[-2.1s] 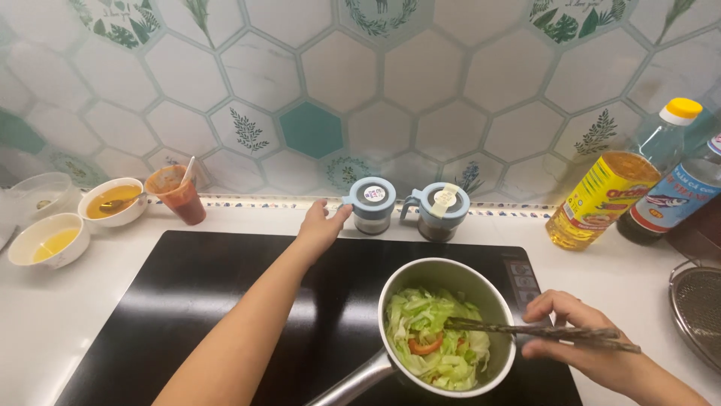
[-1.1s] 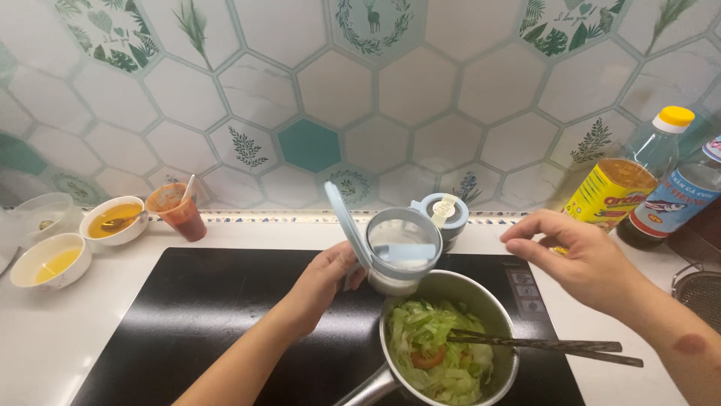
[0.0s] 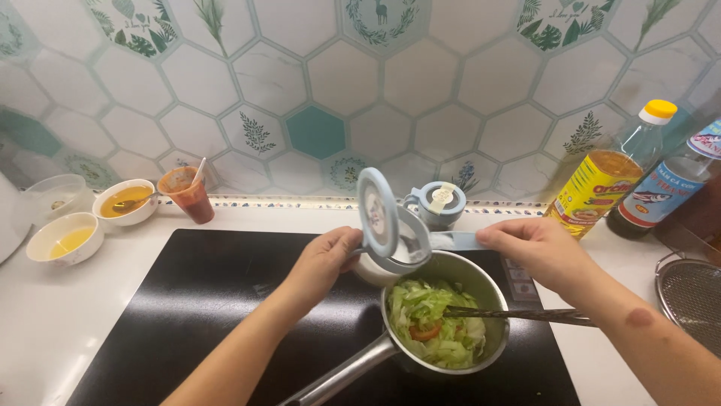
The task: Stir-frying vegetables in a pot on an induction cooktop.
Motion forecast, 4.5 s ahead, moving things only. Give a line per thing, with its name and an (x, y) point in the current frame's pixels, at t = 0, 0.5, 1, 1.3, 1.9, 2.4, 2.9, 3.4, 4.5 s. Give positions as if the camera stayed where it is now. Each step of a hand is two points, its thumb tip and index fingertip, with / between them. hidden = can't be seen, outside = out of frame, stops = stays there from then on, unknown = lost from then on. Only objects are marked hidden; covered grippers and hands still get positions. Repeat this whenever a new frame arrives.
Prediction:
blue-lidded jar of white seasoning: (391, 242) (359, 237) (395, 241) (419, 239) (368, 228) (363, 226) (378, 210) stops
blue-lidded jar of beige seasoning with taped lid: (442, 205) (442, 205) (442, 205) (442, 205) (456, 238) (467, 232) (463, 252) (431, 259) (367, 245)
small light-blue seasoning spoon: (456, 240) (450, 266) (461, 243) (421, 238) hidden hidden hidden hidden hidden
small powder-coated blue spoon: hidden hidden hidden hidden hidden hidden hidden (442, 251) (464, 277)
left hand: (353, 232)/(371, 241) (322, 226)/(339, 239) (359, 234)/(373, 246) (374, 225)/(385, 249) (348, 214)/(348, 230) (368, 218)/(338, 200) (419, 228)/(434, 257) (389, 254)/(388, 281) (325, 237)/(340, 256)
right hand: (486, 236)/(476, 241) (470, 267)/(473, 264) (492, 241)/(490, 245) (438, 208)/(424, 206) (470, 252)/(481, 208) (462, 256)/(478, 194) (467, 295)/(469, 196) (454, 259)/(449, 230) (484, 271)/(484, 270)

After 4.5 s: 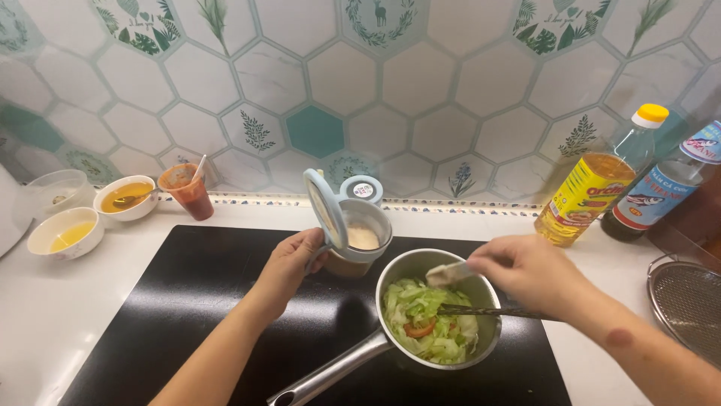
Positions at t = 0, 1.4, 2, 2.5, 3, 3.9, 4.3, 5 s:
dark wooden chopsticks: (513, 312) (513, 312) (513, 312) (513, 312) (513, 312) outside (492, 317) (490, 312)
blue-lidded jar of beige seasoning with taped lid: (357, 238) (393, 245) (365, 239) (417, 236) (392, 242) (407, 238) stops
small powder-coated blue spoon: (453, 272) (438, 240) (469, 260) (413, 228) (410, 228) hidden hidden hidden
steel saucepan of vegetables: (438, 308) (438, 308) (438, 308) (438, 308) (438, 308) (438, 308) (432, 345) (423, 334)
left hand: (317, 231)/(332, 250) (355, 240)/(364, 262) (325, 230)/(335, 252) (374, 223)/(385, 247) (377, 223)/(370, 248) (387, 303)/(375, 269) (340, 390)/(335, 370) (349, 386)/(345, 365)
right hand: (472, 266)/(472, 266) (468, 233)/(462, 240) (488, 252)/(494, 251) (431, 219)/(430, 215) (460, 218)/(455, 220) (495, 389)/(480, 374) (472, 297)/(469, 295) (485, 298)/(485, 298)

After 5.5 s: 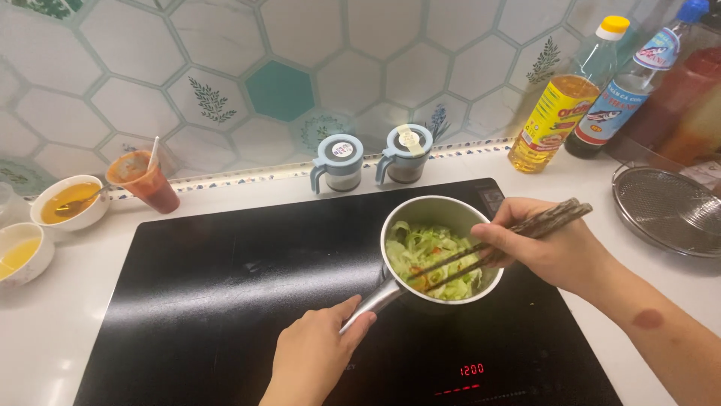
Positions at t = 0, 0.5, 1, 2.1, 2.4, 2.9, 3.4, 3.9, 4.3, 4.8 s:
dark wooden chopsticks: (505, 242) (527, 213) (516, 248) (501, 237) (519, 217) (504, 215) (482, 255) (498, 236) (501, 240) (506, 242)
steel saucepan of vegetables: (443, 249) (453, 249) (464, 246) stops
right hand: (484, 230)/(482, 241) (507, 206)/(508, 213) (485, 238)/(490, 252) (477, 249)/(478, 246) (497, 215)/(494, 216) (484, 207)/(485, 214) (457, 248)/(460, 258) (470, 222)/(488, 233) (477, 220)/(497, 234) (474, 226)/(479, 236)

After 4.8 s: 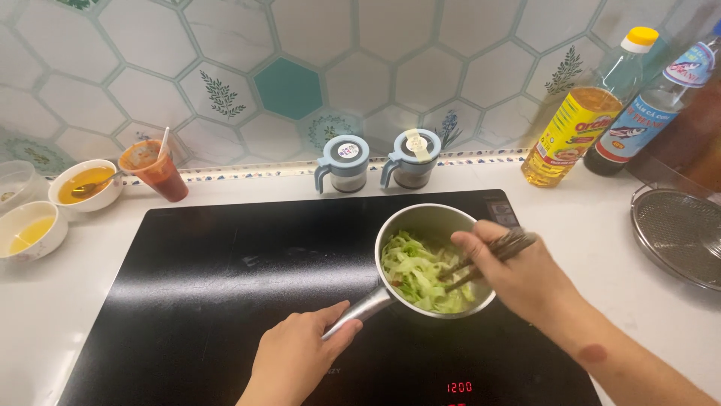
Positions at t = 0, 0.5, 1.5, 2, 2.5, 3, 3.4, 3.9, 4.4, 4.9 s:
dark wooden chopsticks: (487, 259) (485, 265) (510, 227) (508, 249) (498, 239) (518, 238) (500, 232) (512, 243) (515, 228) (502, 223)
right hand: (461, 240)/(468, 250) (464, 275)/(474, 273) (485, 238)/(494, 237) (472, 235)/(493, 256) (476, 250)/(478, 247) (487, 237)/(505, 242) (478, 240)/(483, 241) (484, 239)/(495, 249) (493, 219)/(494, 229) (474, 221)/(473, 225)

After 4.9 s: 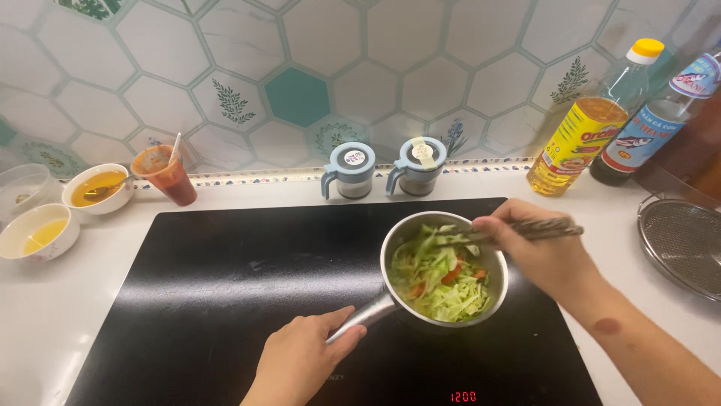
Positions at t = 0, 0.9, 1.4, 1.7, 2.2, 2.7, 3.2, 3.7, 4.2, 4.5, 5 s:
dark wooden chopsticks: (507, 232) (493, 237) (500, 230) (500, 254) (513, 238) (501, 262) (490, 274) (491, 279) (495, 278) (487, 267) (477, 286)
right hand: (479, 229)/(477, 234) (468, 238)/(467, 237) (483, 224)/(486, 233) (473, 255)/(475, 261) (498, 227)/(498, 232) (483, 239)/(498, 247) (471, 258)/(481, 272) (467, 273)/(482, 272) (477, 279)/(486, 276) (481, 265)/(483, 260) (462, 288)/(468, 288)

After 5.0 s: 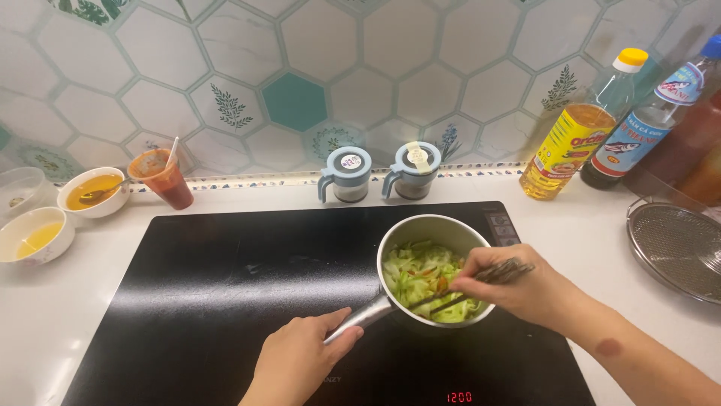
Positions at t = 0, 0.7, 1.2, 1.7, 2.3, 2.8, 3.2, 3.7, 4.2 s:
dark wooden chopsticks: (473, 285) (484, 260) (506, 238) (497, 259) (498, 253) (491, 260) (506, 274) (476, 263) (491, 285)
right hand: (459, 288)/(464, 288) (469, 254)/(474, 264) (488, 242)/(492, 242) (485, 241)/(490, 255) (486, 250)/(490, 252) (479, 256)/(489, 251) (486, 273)/(498, 268) (463, 263)/(466, 259) (481, 288)/(479, 284)

